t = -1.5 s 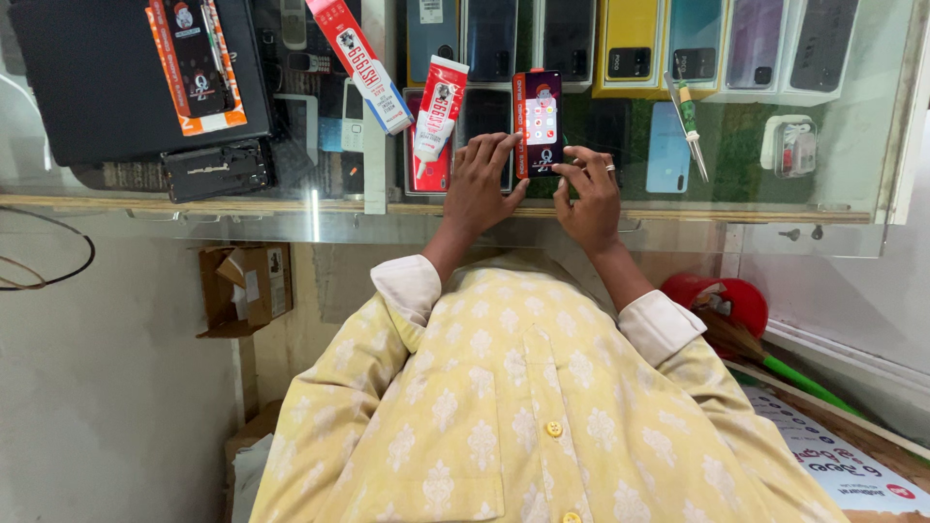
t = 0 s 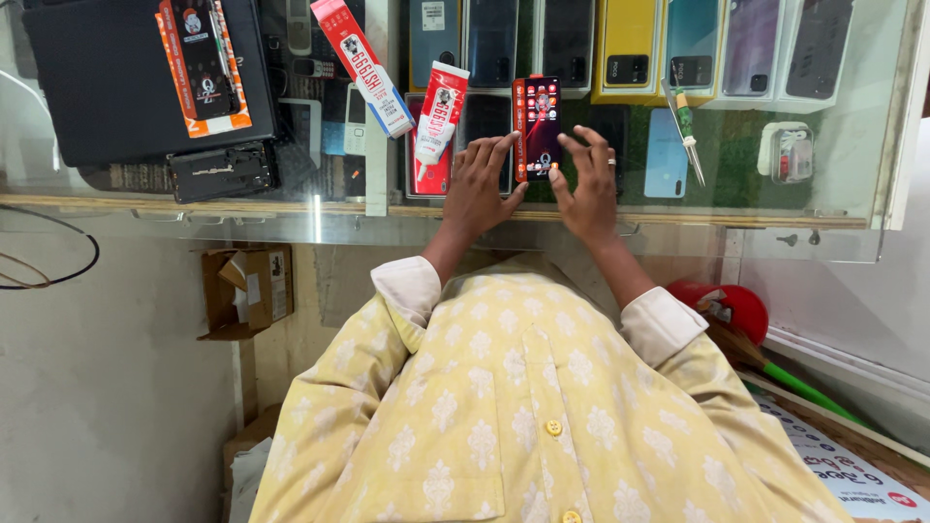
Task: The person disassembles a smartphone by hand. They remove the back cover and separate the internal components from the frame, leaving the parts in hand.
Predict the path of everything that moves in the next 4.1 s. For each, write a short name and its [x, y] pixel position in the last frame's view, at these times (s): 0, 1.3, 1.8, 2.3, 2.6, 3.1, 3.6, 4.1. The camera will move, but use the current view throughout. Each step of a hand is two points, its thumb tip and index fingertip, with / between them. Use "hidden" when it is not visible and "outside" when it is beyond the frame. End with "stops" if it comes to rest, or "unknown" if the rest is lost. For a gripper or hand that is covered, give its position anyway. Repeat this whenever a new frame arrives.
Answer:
right hand: [553, 169]/[562, 136] [550, 163]/[552, 133] [564, 147]/[569, 113] [569, 146]/[571, 122] [570, 141]/[574, 126] [554, 133]/[567, 125] [553, 123]/[570, 126] [559, 119]/[566, 124]

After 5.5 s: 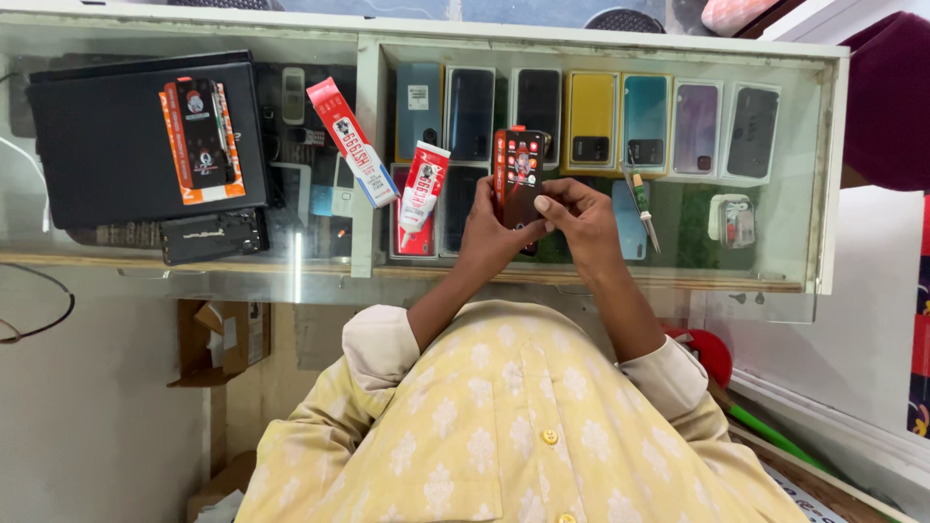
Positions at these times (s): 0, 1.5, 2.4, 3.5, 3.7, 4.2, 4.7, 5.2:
smartphone with printed screen film and open back: [519, 183] [516, 218] [507, 210] [511, 213] [512, 215] [513, 217] [518, 218] [521, 220]
left hand: [549, 226]/[508, 184] [503, 253]/[533, 232] [528, 260]/[521, 198] [536, 263]/[519, 201] [537, 265]/[518, 205] [540, 266]/[519, 206] [543, 268]/[520, 213] [546, 270]/[523, 214]
right hand: [542, 201]/[537, 192] [531, 214]/[528, 184] [526, 227]/[526, 188] [538, 229]/[539, 198] [540, 231]/[541, 200] [541, 232]/[541, 203] [545, 236]/[545, 207] [548, 236]/[549, 209]

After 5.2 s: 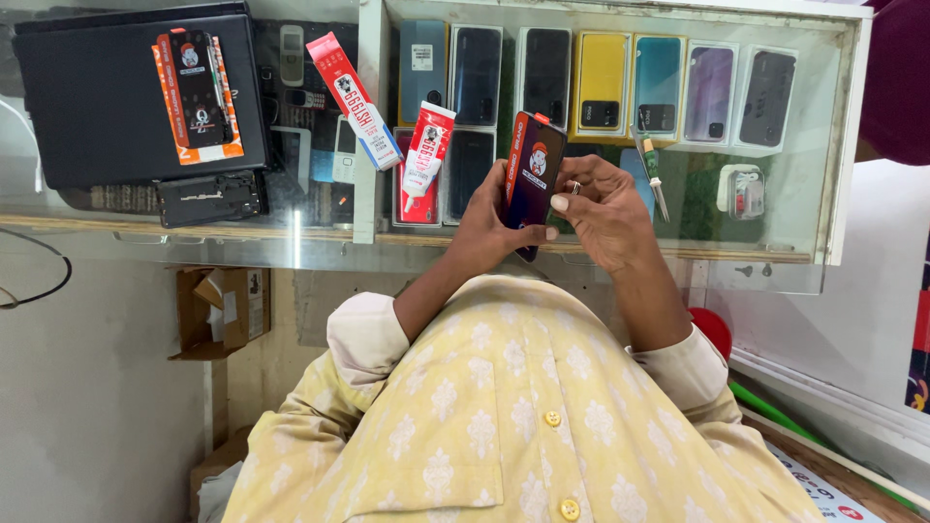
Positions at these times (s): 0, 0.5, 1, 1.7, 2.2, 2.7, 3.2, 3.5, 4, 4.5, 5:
smartphone with printed screen film and open back: [532, 182] [533, 183] [534, 183] [526, 186] [522, 185] [523, 182] [525, 177] [524, 176] [520, 162] [531, 171] [530, 176]
left hand: [556, 235]/[533, 179] [557, 236]/[532, 180] [558, 236]/[532, 183] [552, 238]/[529, 182] [549, 236]/[525, 181] [549, 232]/[525, 179] [549, 227]/[526, 172] [549, 225]/[528, 166] [542, 202]/[505, 165] [512, 186]/[514, 169] [505, 184]/[516, 175]
right hand: [559, 200]/[561, 172] [561, 201]/[565, 171] [560, 201]/[565, 171] [555, 202]/[560, 173] [551, 201]/[554, 170] [552, 196]/[555, 167] [552, 192]/[555, 161] [552, 190]/[555, 159] [529, 171]/[543, 138] [527, 166]/[545, 140] [546, 160]/[547, 144]

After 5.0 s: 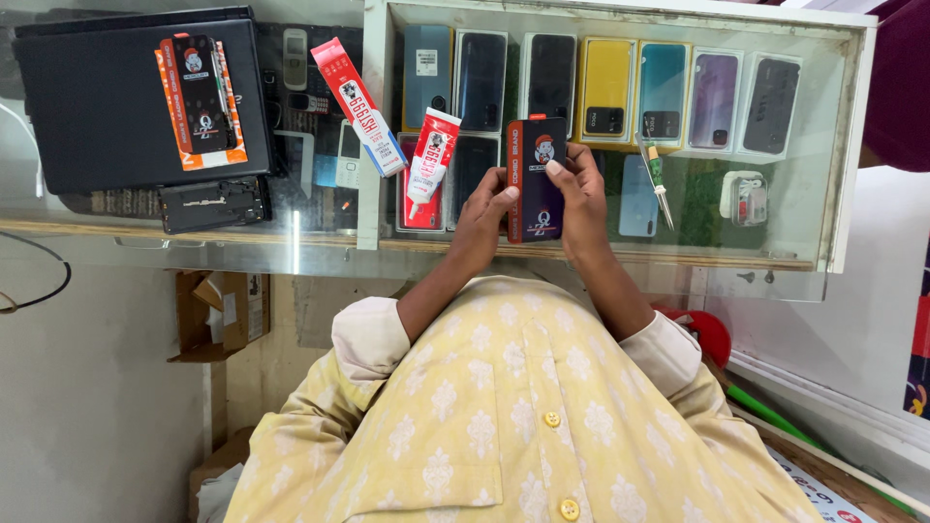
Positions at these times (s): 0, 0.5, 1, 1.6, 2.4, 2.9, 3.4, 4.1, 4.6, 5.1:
smartphone with printed screen film and open back: [536, 180] [530, 184] [525, 190] [528, 194] [530, 199] [534, 196] [517, 200] [495, 226] [489, 217] [490, 218]
left hand: [511, 188]/[521, 179] [503, 183]/[517, 189] [497, 179]/[516, 191] [496, 179]/[520, 185] [498, 186]/[522, 197] [501, 183]/[524, 193] [500, 177]/[523, 181] [500, 201]/[504, 241] [495, 185]/[497, 235] [494, 192]/[511, 233]
right hand: [552, 165]/[553, 149] [566, 160]/[553, 152] [561, 163]/[548, 156] [562, 165]/[550, 158] [562, 166]/[550, 167] [564, 166]/[555, 162] [540, 179]/[537, 174] [516, 196]/[514, 169] [517, 173]/[509, 183] [520, 168]/[514, 186]

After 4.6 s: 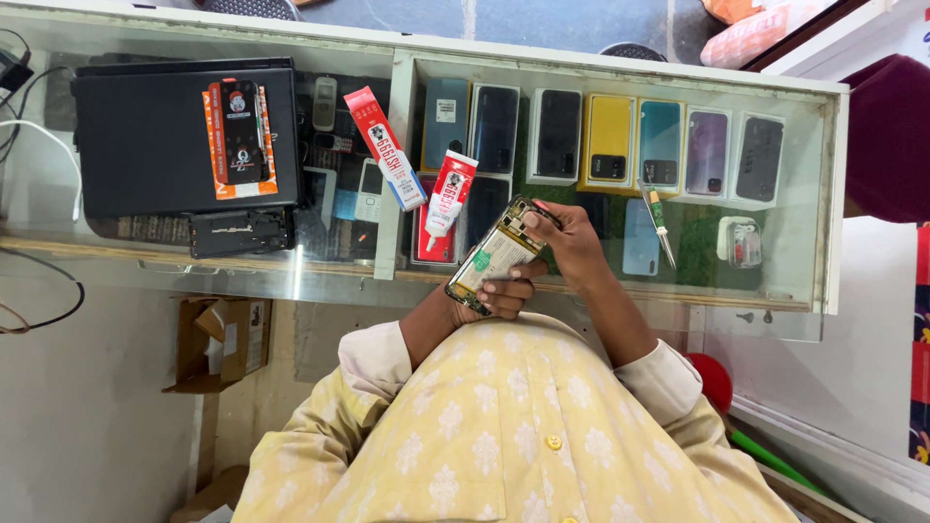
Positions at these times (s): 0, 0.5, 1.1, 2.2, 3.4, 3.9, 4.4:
smartphone with printed screen film and open back: [500, 256] [501, 257] [509, 260] [517, 261] [511, 228] [514, 225] [519, 227]
left hand: [507, 226]/[508, 273] [506, 233]/[522, 270] [506, 225]/[548, 246] [521, 214]/[556, 246] [485, 190]/[550, 181] [487, 189]/[554, 177] [492, 190]/[558, 178]
right hand: [527, 216]/[518, 225] [529, 212]/[523, 228] [543, 196]/[530, 207] [535, 169]/[543, 168] unknown

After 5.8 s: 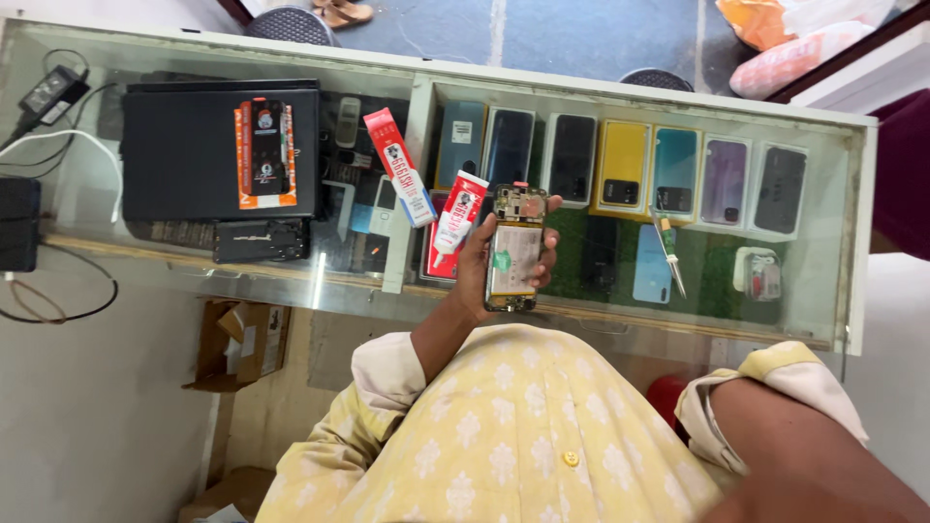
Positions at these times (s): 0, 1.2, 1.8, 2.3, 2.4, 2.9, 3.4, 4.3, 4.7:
left hand: [489, 213]/[558, 201] [479, 208]/[553, 190] [527, 264]/[540, 220] [532, 266]/[548, 236] [532, 265]/[552, 230] [534, 261]/[553, 223] [534, 266]/[553, 232] stops
right hand: outside [597, 232]/[610, 242] [564, 234]/[547, 200] [545, 234]/[536, 202] [545, 234]/[532, 201] [547, 235]/[530, 202] stops

